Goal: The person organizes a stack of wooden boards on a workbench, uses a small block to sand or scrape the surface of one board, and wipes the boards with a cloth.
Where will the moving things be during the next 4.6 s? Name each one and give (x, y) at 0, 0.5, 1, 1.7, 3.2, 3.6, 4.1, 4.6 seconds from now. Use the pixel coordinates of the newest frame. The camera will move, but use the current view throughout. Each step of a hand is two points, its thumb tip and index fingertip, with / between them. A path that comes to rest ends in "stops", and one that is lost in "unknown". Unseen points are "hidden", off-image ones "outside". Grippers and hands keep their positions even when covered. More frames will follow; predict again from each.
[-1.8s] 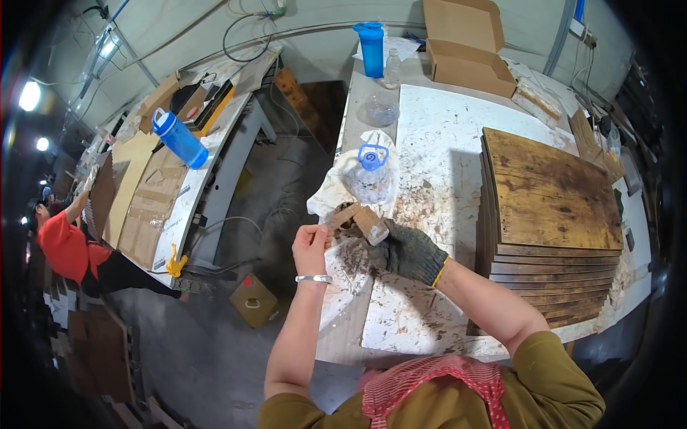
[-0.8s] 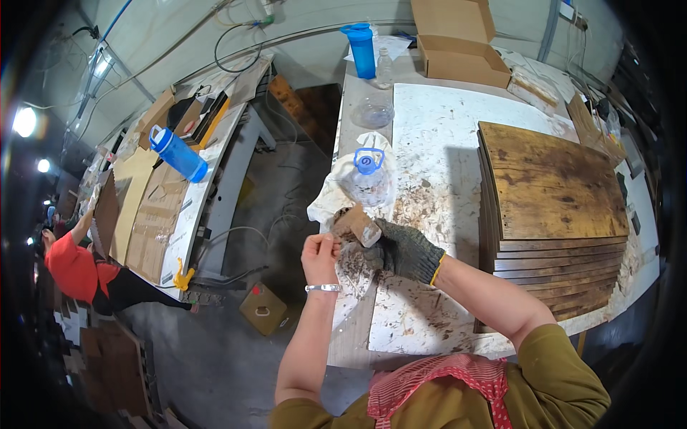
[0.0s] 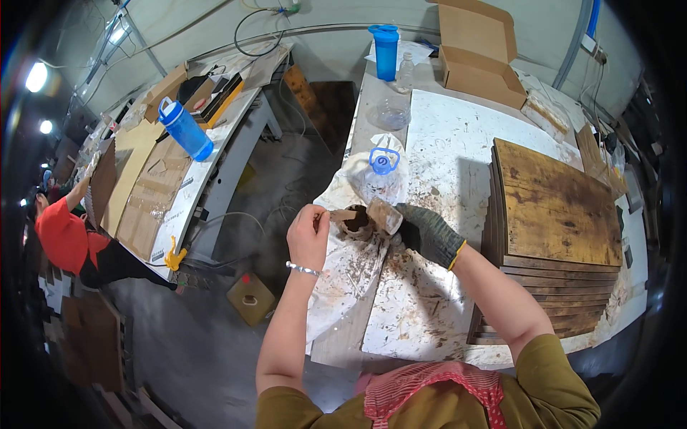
small white sanding block: (384, 216) (384, 214) (424, 289) (591, 341) (537, 344) (498, 347) (456, 350) (485, 343)
left hand: (326, 216)/(322, 216) (333, 209)/(329, 209) (333, 207)/(330, 192) (485, 213)/(487, 196) (497, 222)/(500, 207) (497, 223)/(502, 209) (500, 226)/(506, 213) (501, 228)/(507, 214)
right hand: (401, 202)/(383, 211) (397, 230)/(390, 210) (434, 302)/(419, 286) (587, 347)/(594, 342) (529, 355)/(543, 345) (492, 360)/(506, 347) (456, 366)/(465, 351) (483, 357)/(491, 346)

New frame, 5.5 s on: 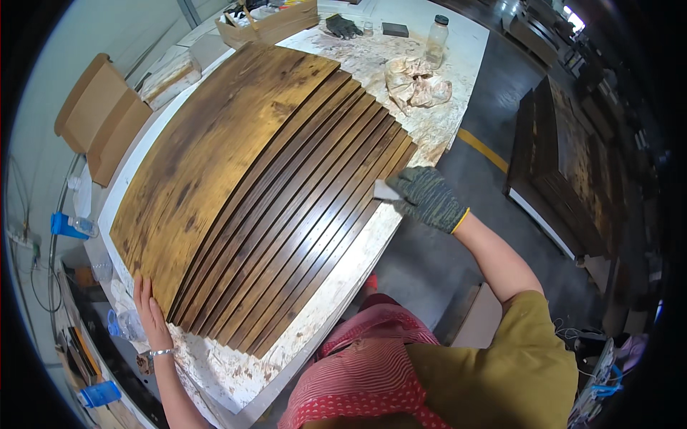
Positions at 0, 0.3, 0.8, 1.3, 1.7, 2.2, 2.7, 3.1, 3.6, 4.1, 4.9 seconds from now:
small white sanding block: (385, 191) (427, 137) (405, 156) (357, 215) (280, 320) (251, 332) (264, 319) (372, 177) (400, 130) (370, 163) (237, 335)
left hand: (150, 298)/(146, 279) (148, 301)/(144, 282) (149, 302)/(144, 283) (152, 297)/(149, 276) (156, 289)/(154, 269) (160, 287)/(155, 268) (156, 291)/(153, 270) (151, 301)/(147, 280) (151, 302)/(146, 283) (152, 303)/(146, 283) (158, 292)/(155, 270)
right hand: (401, 204)/(393, 181) (434, 150)/(434, 131) (411, 165)/(412, 147) (366, 230)/(369, 206) (290, 334)/(287, 310) (272, 345)/(264, 329) (287, 328)/(273, 309) (386, 192)/(379, 169) (403, 141)/(406, 124) (380, 172)/(380, 151) (249, 350)/(248, 333)

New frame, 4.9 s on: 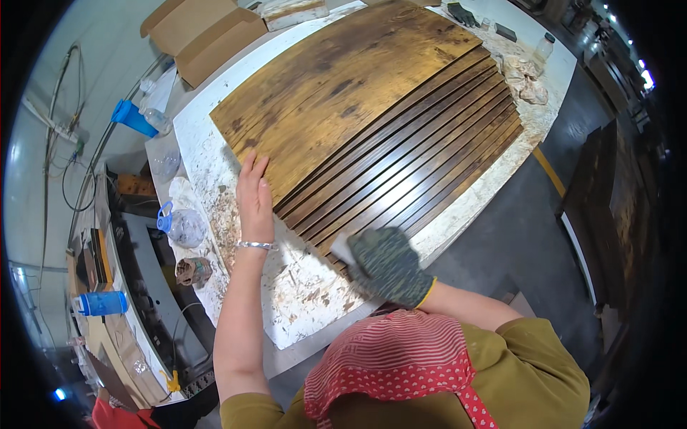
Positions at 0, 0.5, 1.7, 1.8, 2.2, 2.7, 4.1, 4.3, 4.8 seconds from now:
small white sanding block: (342, 248) (343, 236) (512, 97) (485, 122) (520, 90) (512, 92) (313, 232) (305, 239) (352, 200)
left hand: (263, 180)/(264, 158) (269, 180)/(269, 159) (245, 196)/(243, 175) stops
right hand: (351, 266)/(355, 247) (362, 247)/(358, 225) (517, 106)/(518, 95) (495, 134)/(492, 117) (521, 102)/(522, 96) (516, 101)/(518, 90) (329, 249)/(328, 225) (324, 258)/(324, 232) (375, 209)/(371, 191)

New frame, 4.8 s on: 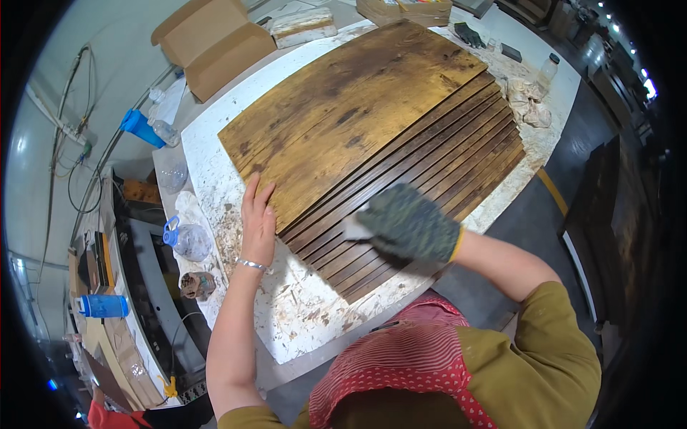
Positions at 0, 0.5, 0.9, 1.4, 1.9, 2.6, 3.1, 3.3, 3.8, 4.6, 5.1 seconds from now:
small white sanding block: (355, 226) (406, 189) (421, 177) (490, 124) (508, 109) (481, 122) (422, 164) (352, 219) (291, 250) (432, 147) (512, 91)
right hand: (377, 236)/(374, 218) (422, 205)/(420, 185) (445, 190)/(440, 166) (497, 138)/(497, 121) (512, 121)/(515, 104) (486, 134)/(486, 121) (430, 182)/(435, 157) (365, 237)/(366, 209) (312, 268)/(305, 239) (444, 169)/(444, 144) (514, 98)/(518, 90)

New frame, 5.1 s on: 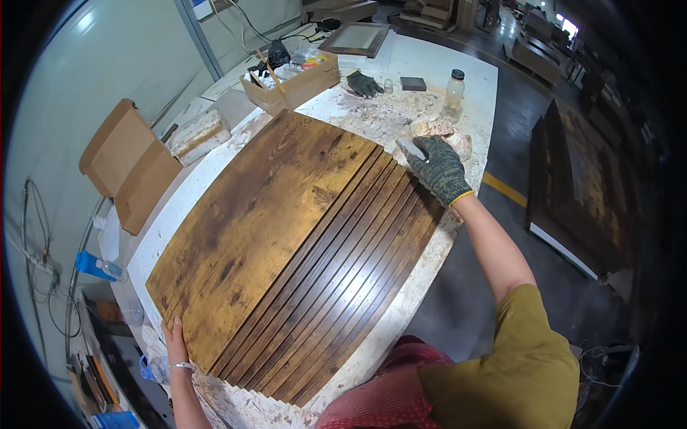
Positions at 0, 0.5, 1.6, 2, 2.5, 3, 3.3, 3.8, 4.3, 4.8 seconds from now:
small white sanding block: (409, 147) (388, 141) (280, 283) (290, 252) (221, 364) (229, 365) (233, 360) (288, 285) (345, 209) (377, 169)
left hand: (175, 319)/(165, 319) (176, 320)/(164, 319) (179, 317)/(171, 312) (187, 307)/(176, 302) (189, 310)/(182, 300) (186, 308)/(182, 306) (187, 307)/(182, 303) (180, 314)/(170, 305) (173, 325)/(168, 316) (171, 327)/(167, 317)
right hand: (412, 156)/(417, 140) (392, 151)/(397, 134) (288, 293)/(290, 278) (296, 263)/(297, 242) (236, 375)/(230, 357) (241, 377)/(237, 360) (248, 371)/(246, 355) (307, 301)/(303, 279) (357, 219)/(356, 201) (385, 173)/(391, 166)

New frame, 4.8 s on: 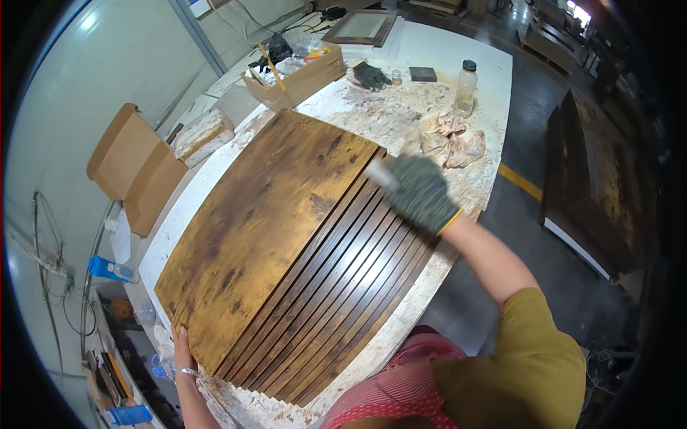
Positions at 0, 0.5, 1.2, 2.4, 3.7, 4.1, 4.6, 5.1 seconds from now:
small white sanding block: (380, 174) (328, 258) (436, 148) (340, 251) (354, 264) (278, 359) (254, 388) (258, 384)
left hand: (180, 328)/(176, 318) (180, 328)/(176, 315) (178, 327)/(178, 317) (182, 323)/(179, 313) (184, 320)/(181, 306) (188, 314)/(182, 304) (188, 317)/(180, 305) (193, 313)/(182, 304)
right hand: (389, 178)/(396, 170) (346, 263)/(346, 242) (438, 157)/(441, 147) (351, 261)/(349, 242) (363, 279)/(361, 257) (294, 371)/(289, 350) (268, 396)/(264, 382) (270, 400)/(265, 381)

